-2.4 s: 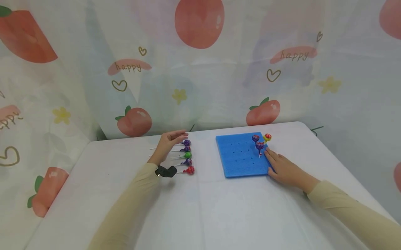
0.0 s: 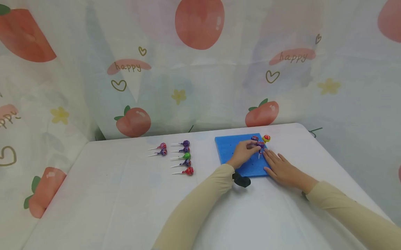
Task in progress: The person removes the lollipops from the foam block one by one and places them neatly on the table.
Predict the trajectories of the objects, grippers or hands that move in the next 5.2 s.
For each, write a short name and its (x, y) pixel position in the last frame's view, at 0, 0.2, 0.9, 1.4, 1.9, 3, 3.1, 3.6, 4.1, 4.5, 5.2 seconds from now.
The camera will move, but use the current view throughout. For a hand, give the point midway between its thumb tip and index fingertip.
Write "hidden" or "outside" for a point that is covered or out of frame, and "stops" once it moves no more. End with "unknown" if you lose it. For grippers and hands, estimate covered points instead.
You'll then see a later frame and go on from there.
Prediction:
purple lollipop: (261, 146) (259, 143) (239, 137) (214, 138) (198, 139) (162, 153) (161, 154) (162, 160) stops
left hand: (266, 144) (265, 142) (244, 136) (221, 138) (205, 140) (168, 154) (166, 155) (168, 159) stops

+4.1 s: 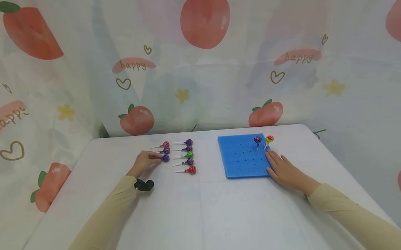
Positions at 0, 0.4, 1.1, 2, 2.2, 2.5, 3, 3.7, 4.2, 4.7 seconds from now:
left hand: (169, 158) (168, 160) (168, 159) (168, 159) (167, 156) (167, 148) (202, 137) (249, 138) (260, 140) (264, 143)

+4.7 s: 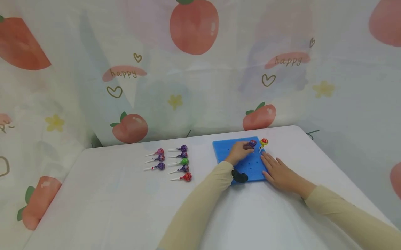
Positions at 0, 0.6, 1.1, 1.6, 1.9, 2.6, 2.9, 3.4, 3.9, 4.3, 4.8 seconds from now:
purple and red lollipop: (253, 144) (254, 146) (248, 140) (242, 138) (235, 136) (208, 153) (192, 156) (170, 166) (164, 177) (162, 181) (162, 181)
left hand: (258, 146) (260, 148) (258, 144) (251, 142) (242, 141) (212, 156) (195, 159) (174, 168) (167, 179) stops

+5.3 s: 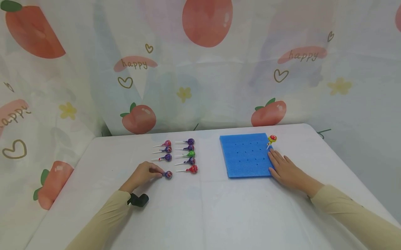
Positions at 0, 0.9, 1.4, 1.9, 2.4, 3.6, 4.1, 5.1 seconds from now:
yellow and red lollipop: (272, 140) (272, 140) (272, 140) (272, 140) (272, 140) (272, 141) (270, 141) (250, 129)
left hand: (170, 174) (169, 174) (172, 163) (207, 150) (250, 145) (277, 145) (276, 145) (256, 135)

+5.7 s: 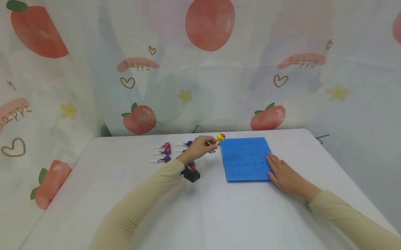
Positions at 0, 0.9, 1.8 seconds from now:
yellow and red lollipop: (221, 138) (169, 153) hidden
left hand: (226, 146) (171, 158) unknown

